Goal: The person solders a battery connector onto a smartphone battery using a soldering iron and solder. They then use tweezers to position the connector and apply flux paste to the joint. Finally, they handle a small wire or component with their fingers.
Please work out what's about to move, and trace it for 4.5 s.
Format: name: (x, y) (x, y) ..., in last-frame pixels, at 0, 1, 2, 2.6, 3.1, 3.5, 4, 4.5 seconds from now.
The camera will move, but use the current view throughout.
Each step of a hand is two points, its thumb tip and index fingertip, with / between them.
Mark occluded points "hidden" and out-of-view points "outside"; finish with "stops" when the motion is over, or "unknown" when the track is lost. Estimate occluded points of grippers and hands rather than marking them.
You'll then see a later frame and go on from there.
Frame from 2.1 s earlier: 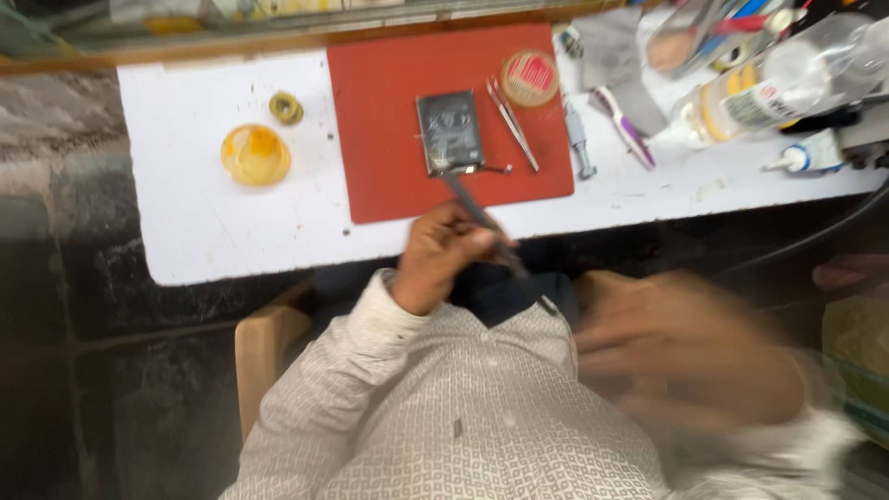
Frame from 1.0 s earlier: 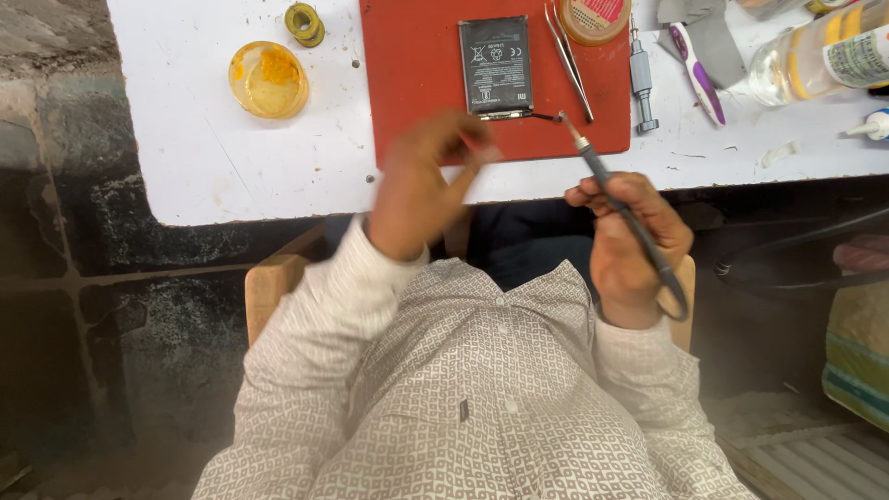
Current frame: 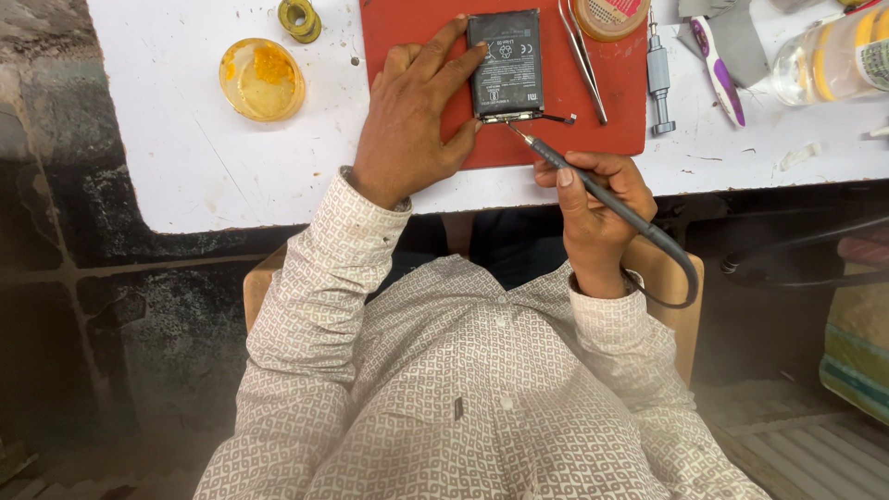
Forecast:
dark grey soldering iron: (590, 186) (586, 191) (565, 198) (605, 185) (609, 188) (625, 184) (649, 166) (643, 161)
small yellow solder spool: (299, 19) (299, 19) (299, 19) (299, 19) (299, 19) (325, 35) (489, 151) (514, 153)
left hand: (471, 128)/(480, 49) (471, 130)/(480, 49) (472, 127)/(481, 50) (311, 46)/(256, 0) (310, 46)/outside (331, 56)/(311, 1) (503, 160)/(506, 116) (525, 166)/(526, 119)
right hand: (566, 167)/(573, 159) (548, 168)/(559, 157) (533, 176)/(545, 163) (580, 168)/(588, 153) (585, 171)/(591, 156) (608, 166)/(607, 152) (655, 143)/(632, 148) (654, 134)/(625, 144)

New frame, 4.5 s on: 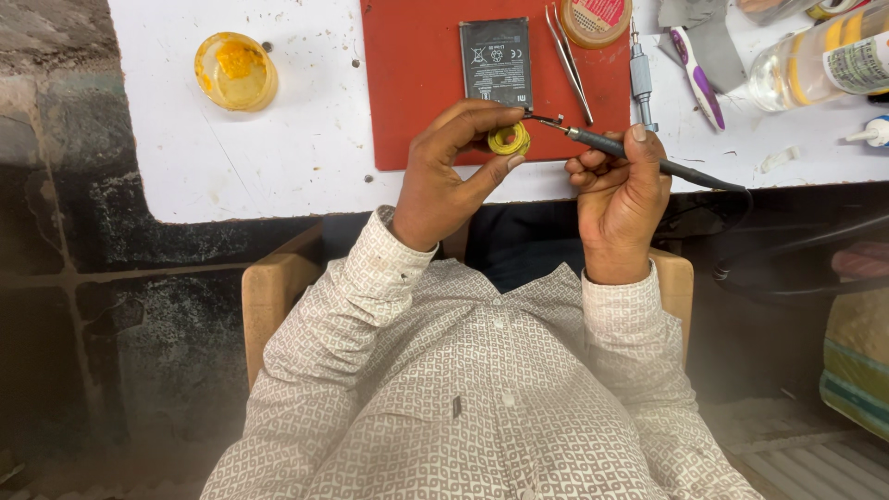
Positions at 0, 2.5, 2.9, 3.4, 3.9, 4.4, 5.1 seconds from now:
dark grey soldering iron: (636, 156) hidden hidden (610, 173) (601, 159) stops
small yellow solder spool: (508, 137) (237, 229) (345, 173) (460, 139) (472, 134) stops
left hand: (521, 158)/(522, 113) (250, 233)/(225, 216) (359, 183)/(340, 155) (469, 157)/(461, 114) (482, 156)/(474, 113) stops

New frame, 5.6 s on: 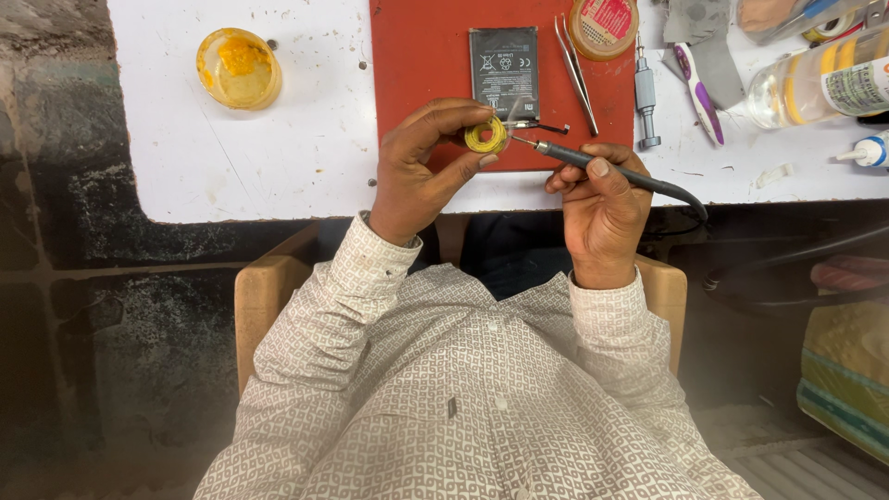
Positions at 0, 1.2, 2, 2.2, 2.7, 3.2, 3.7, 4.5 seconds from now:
dark grey soldering iron: (599, 165) (593, 181) (594, 186) (595, 178) (593, 186) (594, 176) (592, 168) (588, 170)
small yellow solder spool: (485, 133) (482, 129) (485, 129) (476, 120) (360, 84) (363, 91) stops
left hand: (491, 157)/(486, 114) (492, 151)/(484, 111) (493, 153)/(485, 109) (481, 140)/(472, 100) (376, 96)/(361, 77) (477, 155)/(479, 131) stops
right hand: (596, 163)/(592, 151) (571, 189)/(587, 181) (573, 196)/(586, 187) (578, 187)/(594, 175) (576, 174)/(588, 171) (573, 156)/(583, 160) (575, 150)/(580, 154) (569, 151)/(577, 155)

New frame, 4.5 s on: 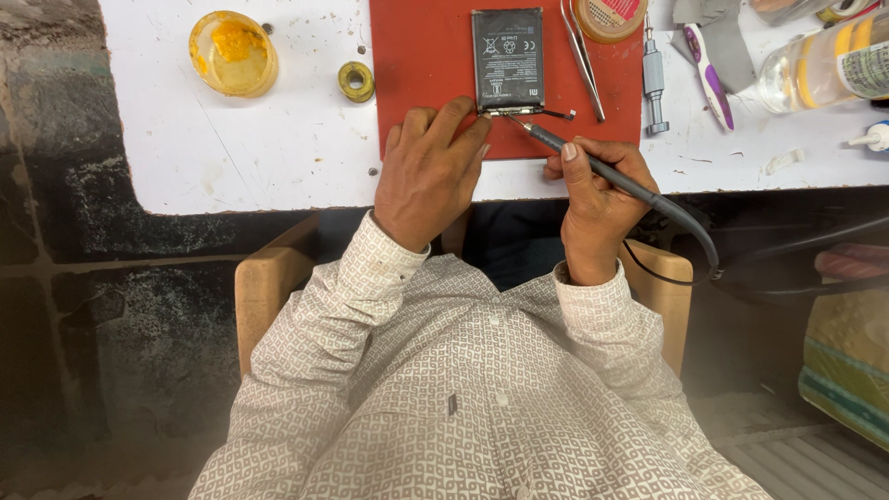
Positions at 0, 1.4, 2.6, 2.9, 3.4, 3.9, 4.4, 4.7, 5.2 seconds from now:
dark grey soldering iron: (592, 164) (589, 171) (579, 188) (566, 195) (556, 200) (546, 210) (546, 210) (562, 203) (583, 188)
right hand: (572, 144)/(580, 148) (564, 152)/(575, 150) (555, 167)/(568, 162) (542, 169)/(557, 167) (530, 172)/(547, 169) (520, 171)/(538, 176) (522, 171)/(538, 176) (538, 173)/(555, 172) (557, 161)/(571, 162)

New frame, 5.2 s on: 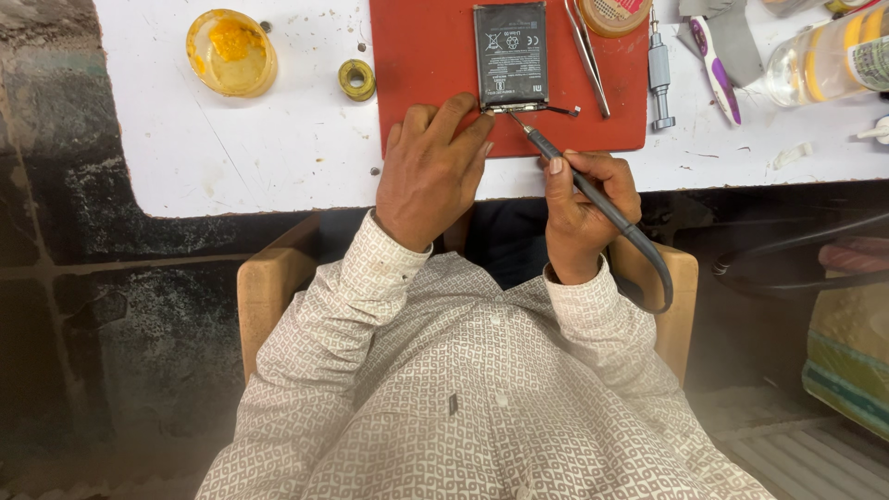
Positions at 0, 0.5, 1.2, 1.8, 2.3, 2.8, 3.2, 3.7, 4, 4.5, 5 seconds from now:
dark grey soldering iron: (583, 185) (584, 181) (566, 199) (566, 200) (568, 200) (601, 183) (645, 171) (662, 176) (663, 173) (647, 171) (615, 180)
metal tweezers: (586, 54) (586, 54) (586, 54) (586, 54) (586, 54) (586, 54) (586, 54) (607, 59) (553, 72) (451, 96) (444, 93)
left hand: (486, 148)/(488, 116) (487, 148)/(487, 116) (487, 149)/(487, 117) (487, 149)/(486, 117) (485, 149)/(487, 117) (488, 147)/(486, 121) (543, 51)/(571, 33) (596, 40)/(593, 35) (540, 1)/(535, 4) (459, 93)/(457, 82) (455, 88)/(446, 77)
right hand: (558, 157)/(571, 158) (560, 156)/(572, 155) (538, 169)/(553, 168) (539, 169)/(552, 168) (539, 167)/(555, 167) (577, 161)/(595, 161) (646, 163)/(651, 160) (666, 167)/(666, 166) (664, 167)/(665, 163) (650, 165)/(652, 162) (595, 160)/(608, 156)

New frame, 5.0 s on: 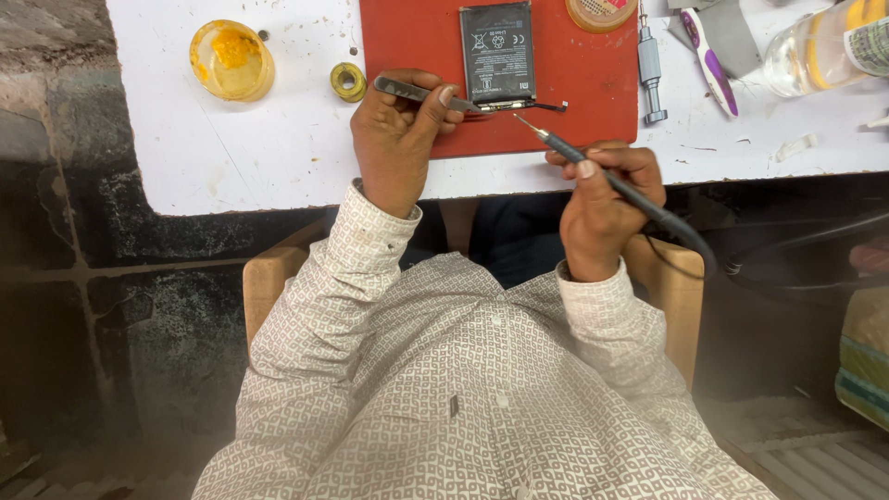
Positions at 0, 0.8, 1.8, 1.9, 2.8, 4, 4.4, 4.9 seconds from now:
dark grey soldering iron: (607, 178) (577, 185) (570, 183) (570, 184) (574, 183) (598, 176) stops
metal tweezers: (432, 97) (434, 96) (431, 101) (430, 101) (440, 103) (449, 112) (440, 138) (446, 124)
left hand: (445, 92)/(436, 82) (451, 93)/(440, 83) (443, 95)/(432, 87) (444, 95)/(433, 89) (453, 101)/(442, 89) (461, 113)/(455, 104) (447, 147)/(449, 122) (441, 130)/(441, 115)
right hand: (586, 158)/(599, 155) (544, 156)/(559, 157) (536, 154)/(553, 155) (539, 153)/(554, 154) (542, 155)/(556, 154) (576, 152)/(578, 143) stops

